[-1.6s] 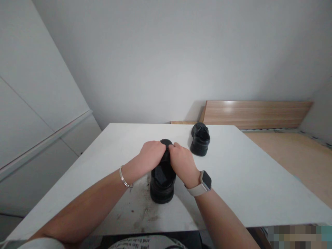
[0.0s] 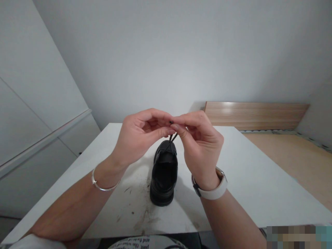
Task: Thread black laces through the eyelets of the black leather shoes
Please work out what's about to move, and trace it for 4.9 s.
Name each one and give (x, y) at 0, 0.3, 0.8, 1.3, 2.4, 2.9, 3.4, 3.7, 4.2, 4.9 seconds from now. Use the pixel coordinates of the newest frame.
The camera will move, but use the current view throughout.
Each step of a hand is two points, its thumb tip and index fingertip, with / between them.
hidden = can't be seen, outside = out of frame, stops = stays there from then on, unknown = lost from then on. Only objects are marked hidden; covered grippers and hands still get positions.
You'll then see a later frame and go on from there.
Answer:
black leather shoe: (164, 174) (164, 174) (164, 174) (164, 174) (164, 174) (164, 174) (164, 174) (164, 174) (158, 170) (159, 172)
black shoelace: (171, 140) (170, 148) (166, 152) (165, 153) (166, 153) stops
left hand: (178, 130)/(173, 122) (154, 118)/(151, 118) (121, 134)/(122, 134) (147, 153)/(148, 153) (154, 157)/(157, 159) (156, 156)/(159, 157) stops
right hand: (174, 124)/(173, 123) (205, 125)/(204, 123) (216, 152)/(217, 151) (201, 154)/(200, 151) (180, 158)/(175, 158) stops

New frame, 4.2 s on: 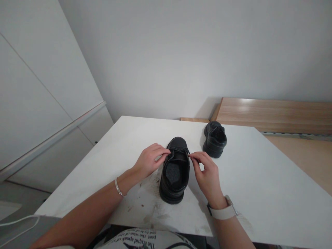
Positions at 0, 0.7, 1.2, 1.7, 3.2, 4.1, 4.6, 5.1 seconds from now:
left hand: (167, 154)/(171, 155) (167, 154)/(171, 154) (171, 154)/(173, 152) (170, 154)/(176, 155) (186, 141)/(186, 137) (162, 133)/(161, 131) (158, 144)/(158, 143) (170, 162)/(172, 164)
right hand: (193, 158)/(188, 158) (193, 157)/(189, 157) (191, 158)/(187, 156) (190, 158)/(182, 155) (185, 141)/(189, 138) (208, 145)/(209, 144) (210, 155)/(209, 153) (195, 163)/(189, 163)

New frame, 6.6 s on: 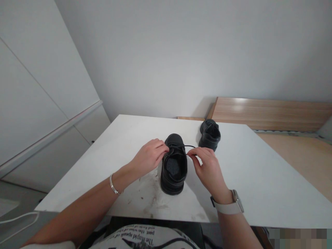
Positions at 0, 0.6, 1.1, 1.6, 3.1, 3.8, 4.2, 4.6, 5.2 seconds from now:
black leather shoe: (174, 165) (174, 166) (173, 165) (174, 166) (169, 166) stops
black shoelace: (178, 147) (178, 147) (178, 147) (178, 147) (168, 147) stops
left hand: (166, 151)/(168, 153) (167, 150)/(169, 154) (167, 151)/(169, 154) (168, 152)/(169, 155) (163, 152)/(166, 154) (174, 148)/(173, 149) (166, 154)/(172, 158) (166, 149)/(171, 152) (157, 144)/(154, 144)
right hand: (192, 154)/(188, 156) (190, 153)/(185, 155) (191, 151)/(185, 148) (188, 151)/(184, 150) (178, 153)/(172, 154) (169, 142)/(169, 143) (170, 148)/(163, 150) (170, 149)/(169, 148) (189, 143)/(187, 145)

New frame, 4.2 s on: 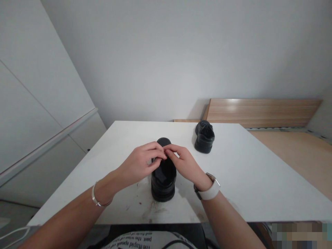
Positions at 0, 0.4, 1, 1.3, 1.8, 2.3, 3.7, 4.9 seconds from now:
black leather shoe: (163, 171) (163, 171) (163, 171) (163, 171) (163, 171) (163, 171) (160, 173) (168, 153)
black shoelace: (165, 151) (165, 151) (165, 151) (165, 147) (165, 149) (170, 151) (166, 152) (168, 139)
left hand: (162, 157)/(167, 160) (162, 152)/(166, 155) (153, 148)/(150, 148) (167, 145)/(164, 146) (164, 150)/(164, 151) (166, 150)/(166, 149) (165, 152)/(166, 152) (177, 166)/(170, 167)
right hand: (166, 151)/(159, 154) (166, 151)/(164, 151) (183, 145)/(182, 147) (163, 150)/(163, 149) (169, 147)/(169, 145) (182, 146)/(182, 146) (167, 154)/(168, 154) (200, 141)/(200, 136)

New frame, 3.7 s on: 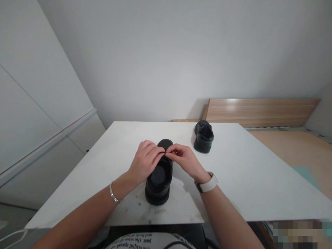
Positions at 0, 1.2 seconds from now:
black leather shoe: (159, 174) (167, 153)
black shoelace: (165, 152) (167, 139)
left hand: (164, 153)/(164, 152) (176, 166)/(169, 168)
right hand: (166, 155)/(166, 154) (199, 141)/(199, 136)

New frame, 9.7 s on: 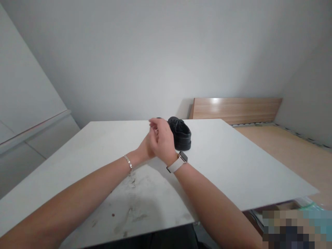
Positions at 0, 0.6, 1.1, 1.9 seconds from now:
black leather shoe: (158, 131) (142, 159) (139, 163) (137, 163)
left hand: (165, 140)/(169, 135) (147, 171)/(144, 173) (137, 150)/(137, 144) (135, 148)/(138, 144)
right hand: (150, 131)/(144, 126) (143, 149)/(139, 143) (141, 148)/(138, 144) (138, 145)/(133, 145)

